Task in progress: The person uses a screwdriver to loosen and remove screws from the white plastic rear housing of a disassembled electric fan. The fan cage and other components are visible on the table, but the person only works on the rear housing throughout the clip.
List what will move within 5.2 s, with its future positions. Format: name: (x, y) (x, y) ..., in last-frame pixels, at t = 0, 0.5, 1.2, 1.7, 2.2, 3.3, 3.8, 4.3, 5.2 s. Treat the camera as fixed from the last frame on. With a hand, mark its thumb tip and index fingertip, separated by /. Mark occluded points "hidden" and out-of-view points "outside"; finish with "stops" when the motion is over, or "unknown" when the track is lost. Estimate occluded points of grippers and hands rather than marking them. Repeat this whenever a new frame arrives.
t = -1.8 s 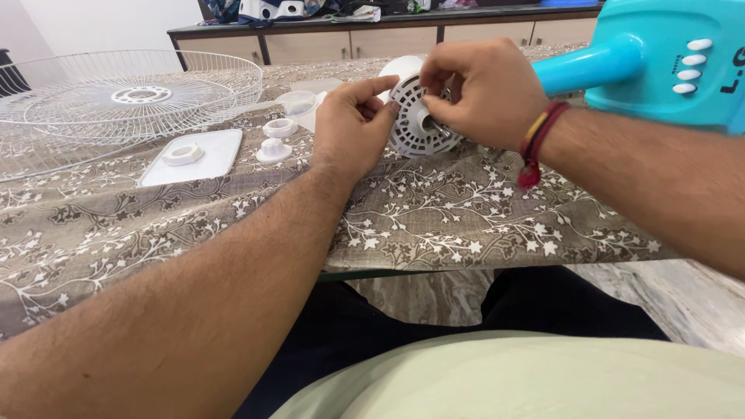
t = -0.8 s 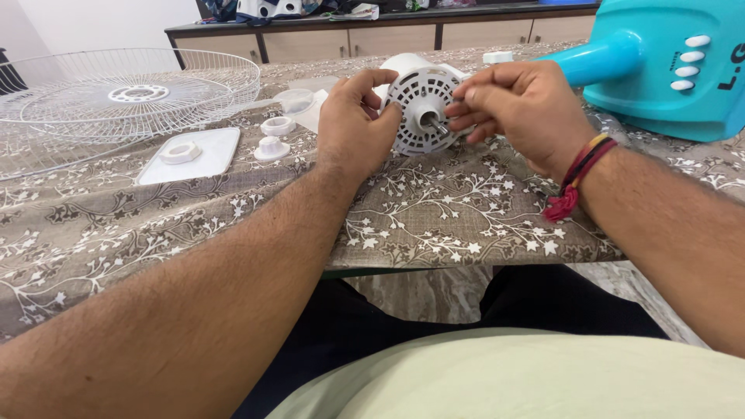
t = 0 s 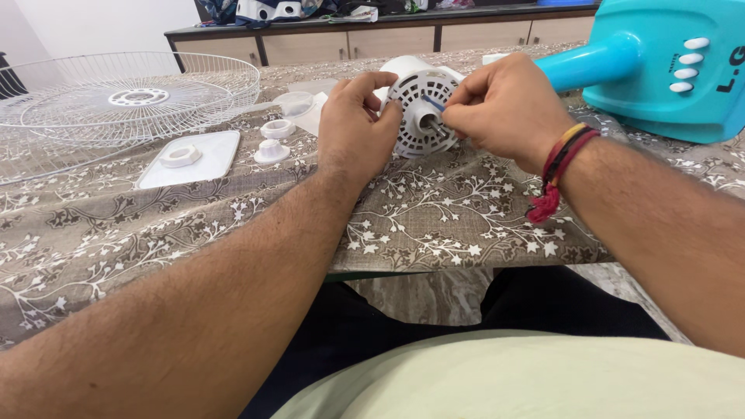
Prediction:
left hand: (396, 107)/(394, 84) (402, 87)/(397, 102) (427, 101)/(422, 105) (443, 96)/(419, 116) (434, 97)/(425, 105) (439, 98)/(423, 117) (440, 98)/(423, 119) (439, 99)/(429, 118) (434, 97)/(421, 118)

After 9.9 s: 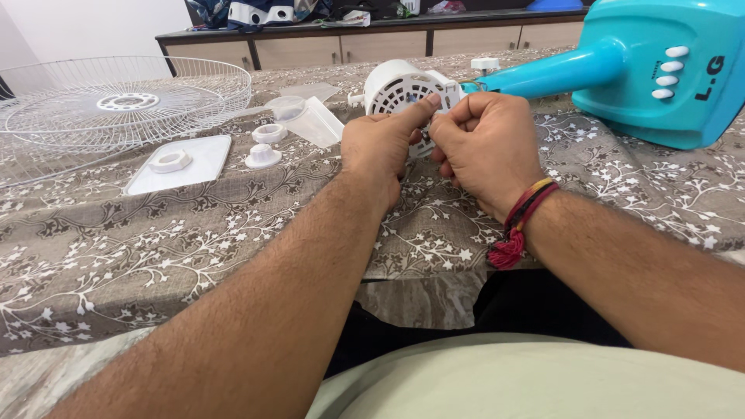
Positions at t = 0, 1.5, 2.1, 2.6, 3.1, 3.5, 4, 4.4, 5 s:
left hand: (434, 101)/(415, 127) (431, 93)/(419, 113) (428, 92)/(408, 125) (431, 98)/(414, 119) (430, 97)/(415, 120) (421, 99)/(411, 117) (428, 96)/(410, 113) (423, 106)/(415, 112) (418, 112)/(410, 116)
right hand: (433, 118)/(438, 136) (430, 109)/(440, 125) (422, 113)/(433, 128) (429, 123)/(439, 139) (431, 121)/(444, 134) (419, 109)/(426, 137) (424, 118)/(435, 131) (417, 123)/(421, 142) (422, 119)/(428, 134)

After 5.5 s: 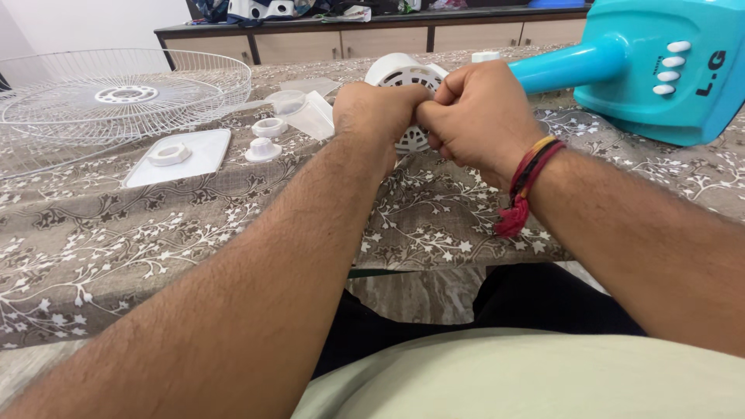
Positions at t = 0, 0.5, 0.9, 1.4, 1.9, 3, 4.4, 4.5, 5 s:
small blue screwdriver: hidden (412, 83) (424, 85) (437, 87) (431, 99) (429, 100) (444, 88) (445, 89) (484, 111)
left hand: (429, 96)/(409, 106) (435, 85)/(420, 110) (435, 71)/(421, 102) (425, 103)/(419, 131) (420, 109)/(418, 134) (417, 108)/(417, 133) (416, 95)/(407, 93) (412, 93)/(402, 95) (399, 89)/(378, 55)
right hand: (421, 113)/(433, 128) (431, 105)/(442, 119) (440, 85)/(448, 101) (452, 105)/(454, 117) (451, 110)/(456, 124) (449, 108)/(453, 122) (467, 97)/(467, 113) (466, 95)/(466, 111) (497, 108)/(505, 122)

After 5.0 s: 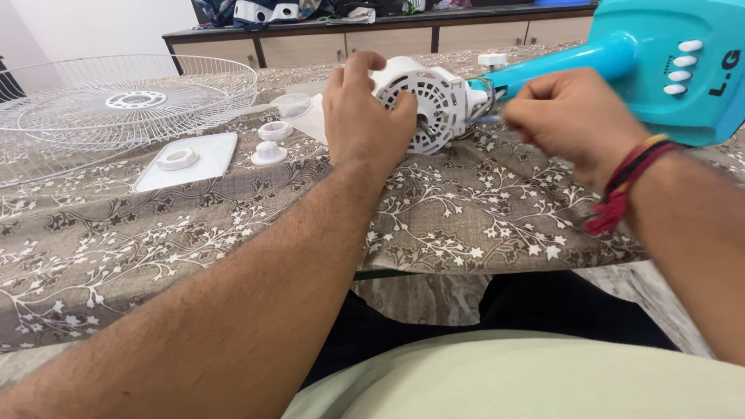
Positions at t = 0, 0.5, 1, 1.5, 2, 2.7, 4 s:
small blue screwdriver: (490, 119) (500, 153) (500, 153) (500, 153) (500, 153) (500, 153) (501, 113)
left hand: (405, 98)/(383, 65) (401, 107)/(398, 79) (404, 104)/(402, 75) (403, 106)/(400, 78) (407, 100)/(397, 77) stops
right hand: (504, 116)/(511, 130) (502, 107)/(509, 103) (428, 100)/(434, 83) (426, 96)/(426, 83) (424, 96)/(419, 67) (496, 144)/(509, 136) (517, 125)/(516, 130)

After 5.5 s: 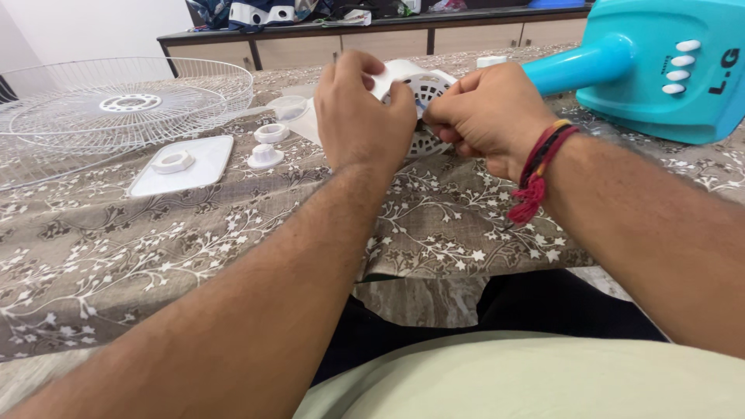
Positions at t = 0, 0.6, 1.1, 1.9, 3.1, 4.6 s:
left hand: (396, 85)/(379, 69) (424, 98)/(409, 102) (435, 94)/(417, 105) (424, 97)/(410, 107) (427, 103)/(416, 108) (433, 105)/(408, 111)
right hand: (429, 113)/(438, 118) (425, 106)/(441, 113) (441, 114)/(451, 132) (431, 112)/(439, 134) (422, 113)/(436, 130) (427, 121)/(443, 132)

